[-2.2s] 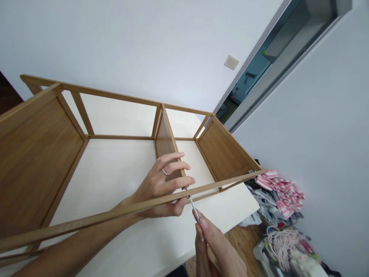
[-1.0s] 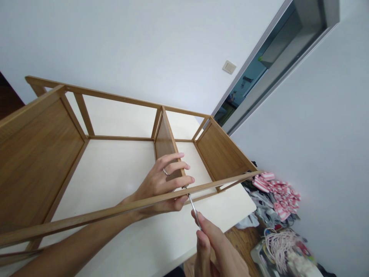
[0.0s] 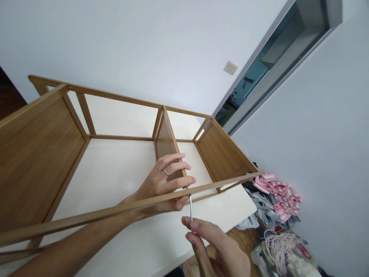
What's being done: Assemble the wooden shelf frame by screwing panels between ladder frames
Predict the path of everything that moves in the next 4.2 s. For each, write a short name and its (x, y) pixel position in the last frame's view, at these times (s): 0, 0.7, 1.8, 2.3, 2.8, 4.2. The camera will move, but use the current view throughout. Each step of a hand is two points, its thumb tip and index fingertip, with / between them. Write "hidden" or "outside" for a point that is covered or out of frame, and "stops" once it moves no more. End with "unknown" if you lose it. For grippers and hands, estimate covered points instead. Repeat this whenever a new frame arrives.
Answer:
right hand: (191, 230)/(191, 227) (207, 232)/(199, 221) (208, 243)/(198, 217) (201, 235)/(199, 216) (204, 224)/(198, 207) (199, 230)/(191, 218)

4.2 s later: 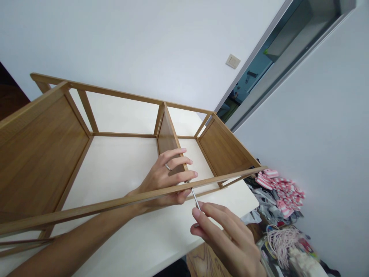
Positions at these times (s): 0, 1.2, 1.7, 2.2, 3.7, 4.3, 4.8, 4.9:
left hand: (188, 186)/(195, 177) (191, 194)/(196, 174) (191, 193)/(196, 174) (191, 192)/(195, 175) (190, 194)/(196, 175) stops
right hand: (201, 222)/(192, 211) (207, 216)/(197, 210) unknown

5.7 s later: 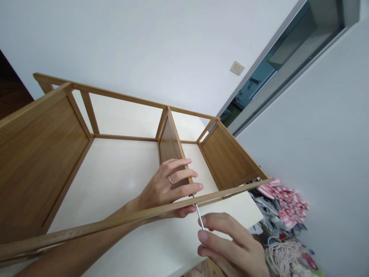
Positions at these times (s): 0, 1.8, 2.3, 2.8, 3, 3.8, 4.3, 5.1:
left hand: (195, 211)/(200, 187) (194, 202)/(200, 187) (196, 204)/(201, 188) (195, 204)/(201, 188) (195, 203)/(201, 187) (195, 200)/(202, 186) stops

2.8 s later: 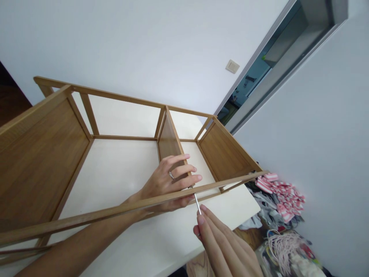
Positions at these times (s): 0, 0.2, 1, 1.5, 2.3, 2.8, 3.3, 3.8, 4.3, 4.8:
right hand: (188, 248)/(195, 220) (190, 259)/(203, 220) (208, 234)/(203, 217) (208, 228)/(210, 219) (207, 233)/(203, 223) (208, 231)/(206, 222) (205, 230)/(204, 220) (203, 225)/(207, 222) (206, 232)/(204, 219) (203, 221)/(203, 238)

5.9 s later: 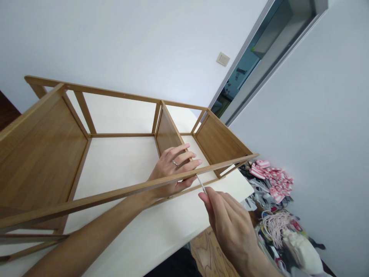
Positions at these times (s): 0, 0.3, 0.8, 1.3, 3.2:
left hand: (195, 174)/(201, 164) (195, 174)/(201, 163) (196, 175)/(200, 163) (196, 174)/(200, 159) (196, 176)/(194, 148)
right hand: (202, 197)/(200, 195) (207, 190)/(204, 186) (205, 202)/(193, 186) (202, 203)/(197, 193) unknown

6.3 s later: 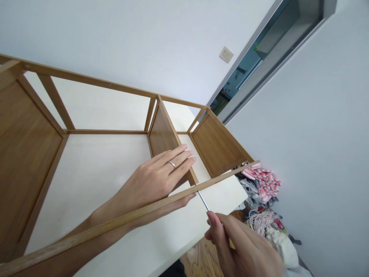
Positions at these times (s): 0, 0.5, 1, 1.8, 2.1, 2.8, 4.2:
silver metal hex key: (205, 204) (204, 206) (203, 205) (204, 204) (204, 204) (203, 200) (202, 217)
left hand: (194, 189)/(194, 159) (193, 190)/(194, 160) (194, 192)/(196, 160) (191, 193)/(198, 160) (193, 194)/(198, 161) (192, 191)/(198, 161) (191, 189)/(202, 161)
right hand: (213, 218)/(209, 228) (204, 223)/(208, 220) (204, 219)/(211, 219) (206, 221)/(214, 221) (204, 219)/(212, 222) (209, 207)/(205, 234) (210, 226)/(204, 214)

